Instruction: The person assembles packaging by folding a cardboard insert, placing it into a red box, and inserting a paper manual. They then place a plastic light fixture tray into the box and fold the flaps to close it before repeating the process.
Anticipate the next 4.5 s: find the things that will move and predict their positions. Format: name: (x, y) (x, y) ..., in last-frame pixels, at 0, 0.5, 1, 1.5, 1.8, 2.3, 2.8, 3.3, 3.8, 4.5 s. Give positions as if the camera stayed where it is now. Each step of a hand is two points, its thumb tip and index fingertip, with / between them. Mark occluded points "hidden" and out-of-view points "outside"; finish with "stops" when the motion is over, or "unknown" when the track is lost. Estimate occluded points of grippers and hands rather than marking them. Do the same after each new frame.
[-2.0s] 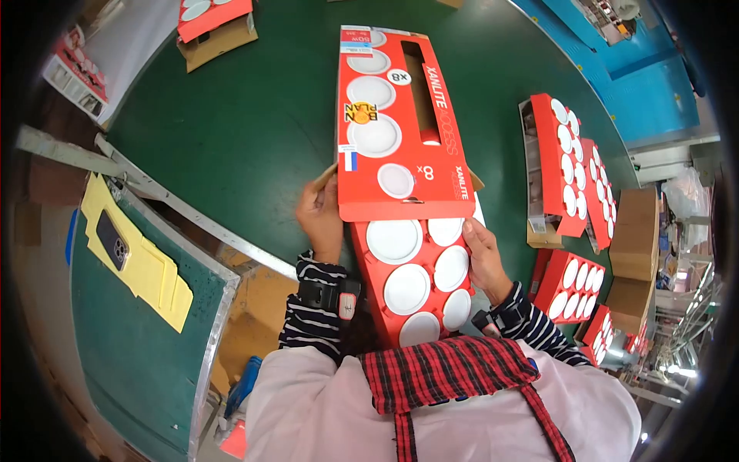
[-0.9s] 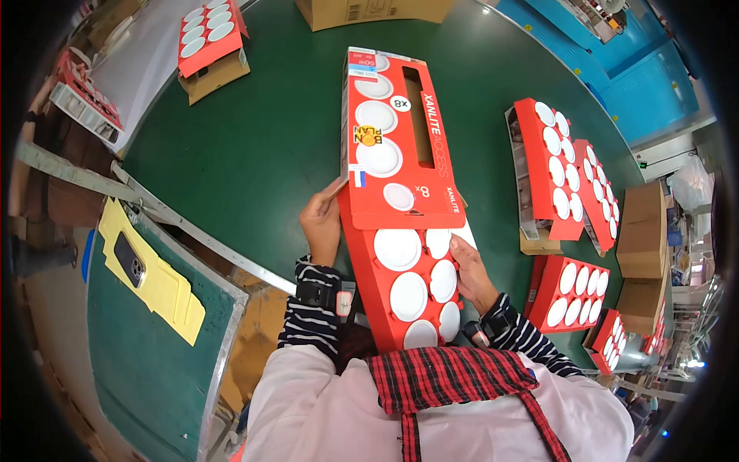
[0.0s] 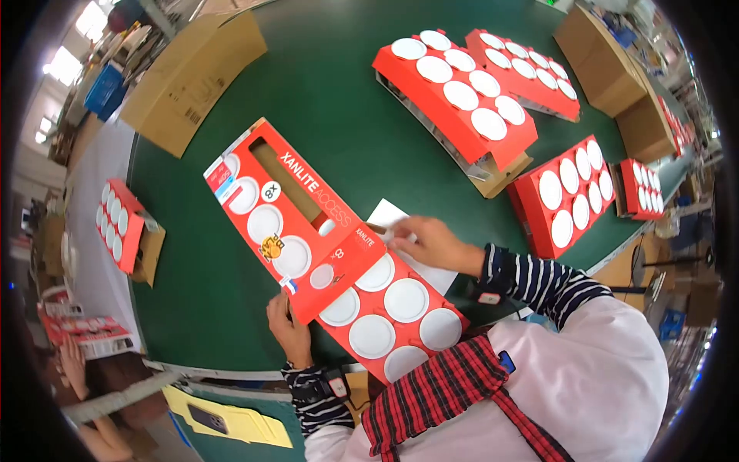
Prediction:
red Xanlite retail box: (289, 214) (281, 210) (283, 216) (289, 222) (298, 211) (295, 208) (296, 214) (303, 211) (302, 216) (313, 216)
left hand: (293, 299)/(283, 286) (295, 293)/(284, 279) (295, 302)/(286, 288) (299, 304)/(285, 294) (294, 293)/(296, 279) (296, 285)/(295, 270) (291, 288)/(290, 272) (301, 277)/(292, 264) (299, 287)/(291, 271) (304, 297)/(296, 284)
right hand: (391, 248)/(386, 230) (380, 223)/(360, 208) (381, 230)/(365, 222) (382, 239)/(373, 234) (388, 235)/(367, 216) (387, 233)/(363, 218) (388, 237)/(362, 219) (387, 238)/(361, 221) (394, 235)/(364, 215) (412, 239)/(377, 223)

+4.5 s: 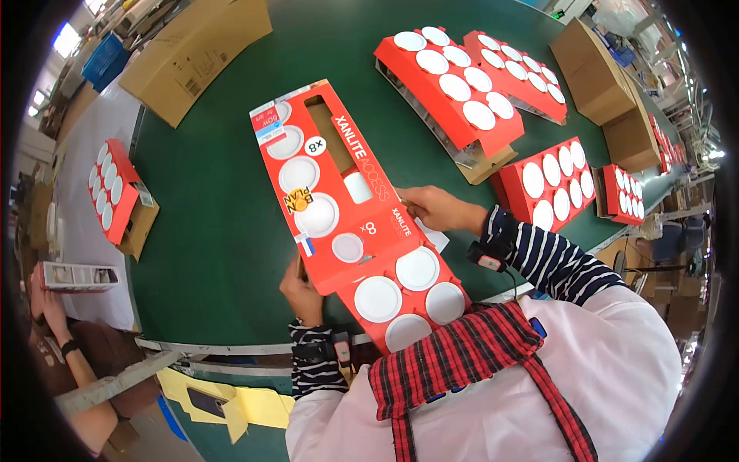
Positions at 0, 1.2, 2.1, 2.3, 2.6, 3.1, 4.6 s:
red Xanlite retail box: (327, 182) (378, 268) (254, 206) (192, 183) (179, 176) (164, 169) (273, 240)
red tray of white light fixtures: (388, 268) (397, 259) (259, 229) (178, 157) (169, 160) (167, 166) (188, 269)
white paper manual: (434, 236) (434, 236) (434, 236) (434, 236) (434, 236) (434, 236) (434, 262)
left hand: (312, 261)/(304, 248) (378, 357)/(367, 344) (162, 292)/(174, 314) (106, 222)/(113, 221) (110, 219)/(94, 196) (103, 202)/(107, 213) (293, 319)/(278, 304)
right hand: (415, 210)/(386, 193) (489, 298)/(467, 289) (388, 209)/(417, 198) (253, 96)/(305, 107) (221, 101)/(246, 96) (201, 144)/(191, 102) (439, 225)/(431, 216)

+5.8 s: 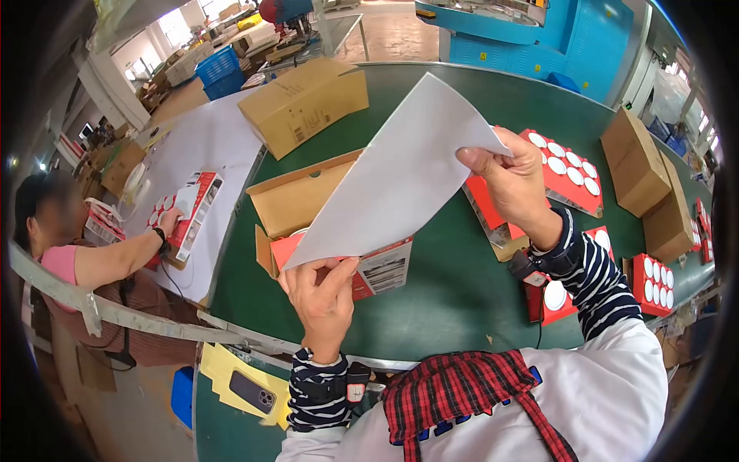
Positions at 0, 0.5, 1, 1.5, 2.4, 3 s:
red Xanlite retail box: (341, 248) (332, 255) (320, 248) (335, 264) (327, 237) (334, 243)
white paper manual: (398, 173) (336, 199) (320, 239) (314, 227) (336, 273) (320, 260)
left hand: (350, 271)/(354, 261) (275, 256)/(250, 235) (246, 261)/(251, 233) (237, 261)/(246, 236) (242, 262)/(251, 235) (253, 258)/(258, 230)
right hand: (468, 153)/(459, 134) (418, 139)/(383, 135) (372, 206)/(343, 204) (373, 181)/(334, 178) (384, 228)/(356, 233) (373, 238)/(365, 234)

